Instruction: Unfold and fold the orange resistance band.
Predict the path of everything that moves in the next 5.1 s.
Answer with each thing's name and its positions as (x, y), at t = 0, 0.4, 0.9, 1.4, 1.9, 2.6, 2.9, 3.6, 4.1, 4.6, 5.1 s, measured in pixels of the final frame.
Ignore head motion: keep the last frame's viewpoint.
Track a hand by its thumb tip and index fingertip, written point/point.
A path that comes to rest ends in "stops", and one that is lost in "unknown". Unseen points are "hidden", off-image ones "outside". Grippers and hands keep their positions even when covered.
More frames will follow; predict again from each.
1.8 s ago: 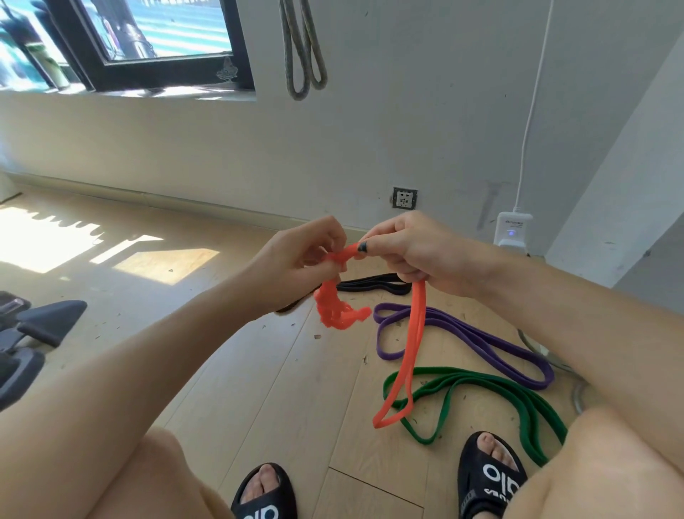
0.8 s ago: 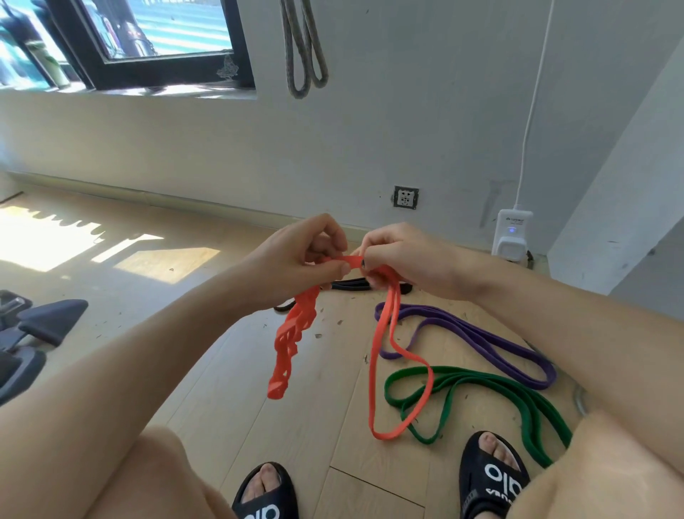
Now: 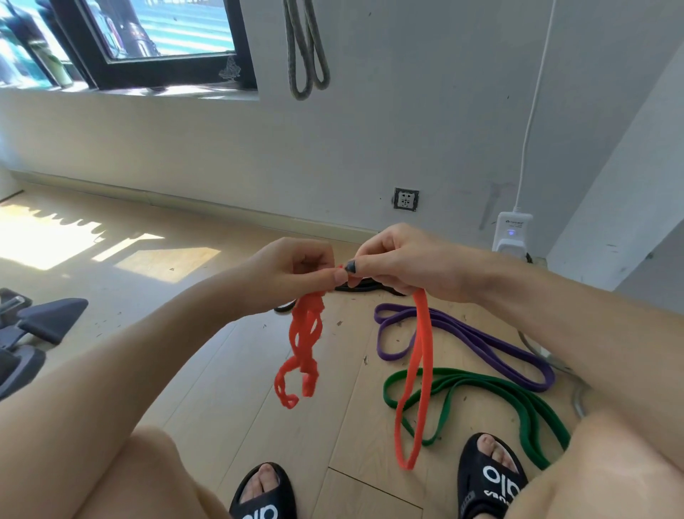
orange resistance band: (344, 274) (346, 269) (356, 246) (360, 242) (364, 262) (379, 239) (452, 204) (365, 256) stops
left hand: (354, 274)/(327, 284) (339, 291)/(334, 282) (349, 285)/(332, 263) (353, 262)/(353, 257) (266, 290)/(273, 291) (215, 310)/(220, 307) (195, 344)/(187, 343) (371, 267)/(383, 249) (365, 265)/(367, 262) (360, 260)/(358, 253) (361, 270)/(360, 262)
right hand: (345, 265)/(350, 288) (354, 258)/(359, 282) (364, 235)/(368, 255) (368, 235)/(368, 253) (375, 261)/(377, 277) (394, 232)/(394, 247) (467, 194)/(467, 203) (370, 245)/(378, 266) (368, 249)/(375, 268) (370, 245)/(375, 266) (375, 263)/(374, 272)

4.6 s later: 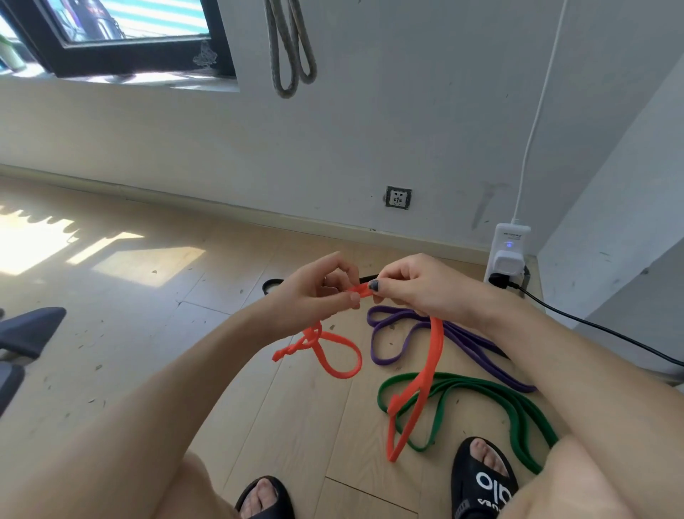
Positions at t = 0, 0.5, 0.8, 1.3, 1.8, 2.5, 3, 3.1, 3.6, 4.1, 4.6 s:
orange resistance band: (362, 290) (366, 295) (364, 286) (362, 297) (357, 301) (348, 308) (350, 302) (350, 303) (342, 309) (347, 292) (353, 276)
left hand: (357, 296)/(355, 289) (358, 307)/(357, 299) (348, 290)/(351, 291) (350, 311)/(353, 302) (345, 307)/(349, 306) (345, 321)/(351, 314) (341, 311)/(340, 302) (341, 311)/(337, 304) (346, 318)/(340, 315) (339, 299)/(330, 293) (324, 304)/(315, 306)
right hand: (368, 281)/(374, 305) (374, 303)/(373, 310) (372, 291)/(367, 295) (370, 298)/(365, 308) (362, 304)/(355, 304) (360, 307)/(352, 308) (361, 302)/(351, 287) (362, 303)/(350, 292) (346, 302)/(351, 323) (360, 281)/(362, 305) (360, 265)/(356, 288)

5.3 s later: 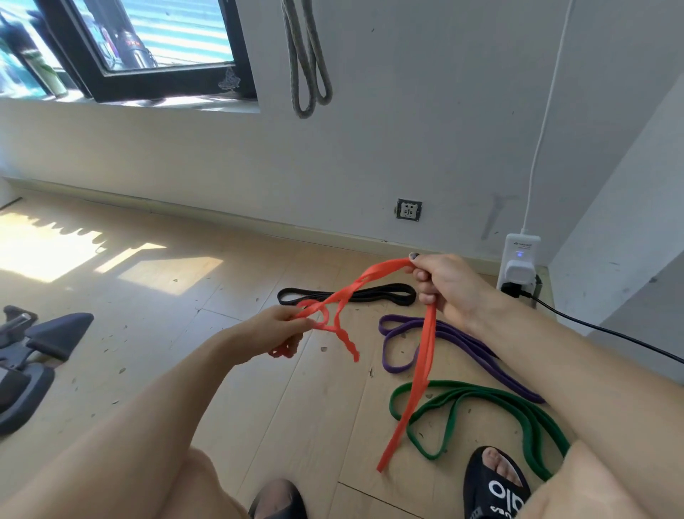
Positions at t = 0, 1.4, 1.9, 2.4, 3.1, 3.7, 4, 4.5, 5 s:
orange resistance band: (395, 264) (397, 260) (414, 254) (431, 249) (386, 273) (367, 284) (363, 282) (413, 255) (382, 285)
left hand: (315, 322)/(309, 338) (337, 300)/(320, 330) (303, 330)/(304, 334) (225, 363)/(224, 368) (270, 359)/(251, 324) (351, 293)/(347, 303) (329, 296)/(314, 299) (219, 342)/(220, 345) (269, 376)/(252, 361)
right hand: (408, 256)/(401, 271) (404, 252)/(395, 267) (425, 249)/(417, 257) (445, 249)/(437, 253) (394, 264)/(391, 284) (377, 271)/(378, 292) (371, 270)/(371, 290) (422, 248)/(415, 260) (387, 274)/(388, 295)

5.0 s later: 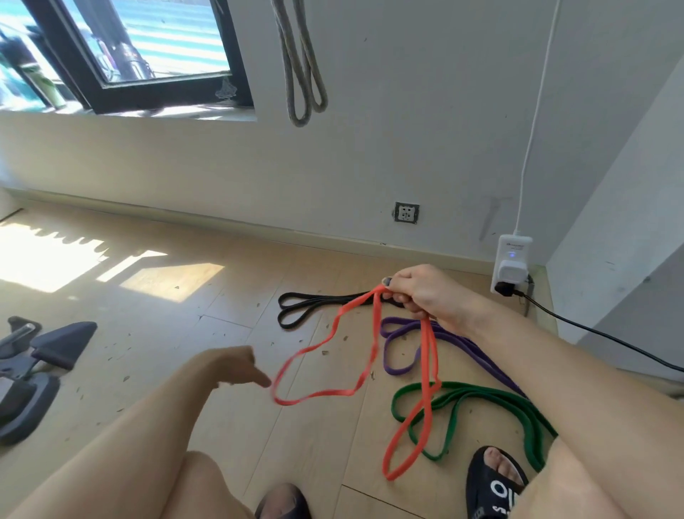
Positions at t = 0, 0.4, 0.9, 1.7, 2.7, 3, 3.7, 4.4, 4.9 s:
orange resistance band: (379, 291) (364, 306) (355, 313) (354, 307) (349, 301) (349, 299) (352, 309) (347, 302) (346, 305)
left hand: (271, 382)/(254, 367) (351, 312)/(358, 309) (352, 312)/(353, 326) (350, 312)/(349, 324) (344, 306)/(346, 311) (344, 303)/(348, 316) (349, 305)/(344, 327) (334, 307)/(330, 326) (337, 305)/(335, 324)
right hand: (384, 281)/(385, 301) (365, 291)/(374, 314) (358, 303)/(368, 324) (353, 298)/(366, 320) (351, 290)/(359, 312) (353, 290)/(350, 307) (344, 294)/(352, 314) (350, 288)/(361, 311) (352, 296)/(356, 318)

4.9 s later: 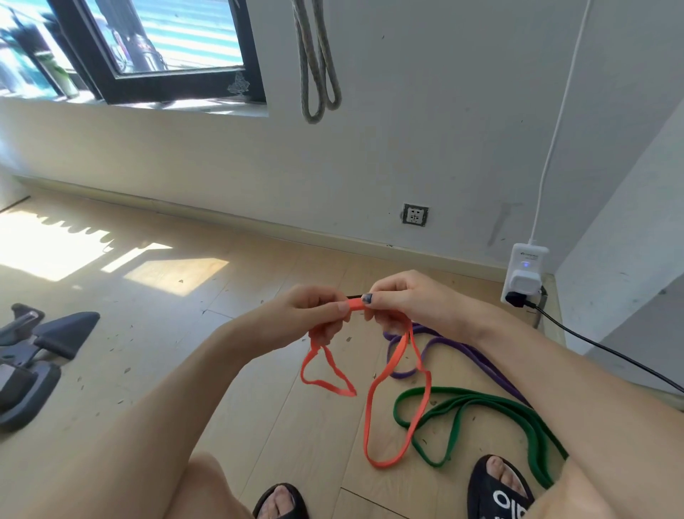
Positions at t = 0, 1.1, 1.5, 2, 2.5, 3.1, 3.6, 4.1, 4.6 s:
orange resistance band: (357, 305) (355, 305) (357, 300) (359, 302) (360, 315) (356, 311) (356, 316) (378, 296) (373, 300)
left hand: (347, 305)/(345, 325) (345, 305)/(335, 304) (343, 308)/(336, 308) (349, 312)/(344, 312) (347, 309)/(348, 314) (340, 316)/(343, 315) (336, 320)/(341, 320) (306, 317)/(300, 322) (322, 322)/(326, 319)
right hand: (364, 297)/(367, 319) (359, 291)/(372, 318) (363, 283)/(373, 314) (362, 286)/(362, 316) (353, 301)/(359, 317) (359, 304)/(361, 318) (361, 310)/(368, 326) (387, 295)/(392, 305) (380, 298)/(382, 309)

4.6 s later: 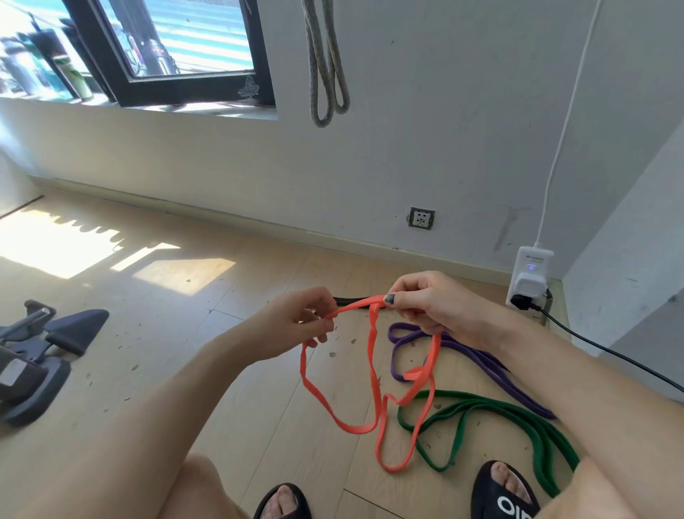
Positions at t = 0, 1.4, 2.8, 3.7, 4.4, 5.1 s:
orange resistance band: (379, 302) (379, 315) (381, 326) (379, 331) (387, 331) (388, 331)
left hand: (329, 323)/(332, 320) (352, 302)/(356, 308) (342, 315)/(345, 318) (336, 322)/(329, 319) (332, 328)/(336, 323) (321, 325)/(320, 325)
right hand: (386, 300)/(388, 311) (364, 297)/(372, 322) (367, 307)/(375, 327) (365, 308)/(374, 328) (371, 308)/(378, 326) (373, 301)/(377, 325)

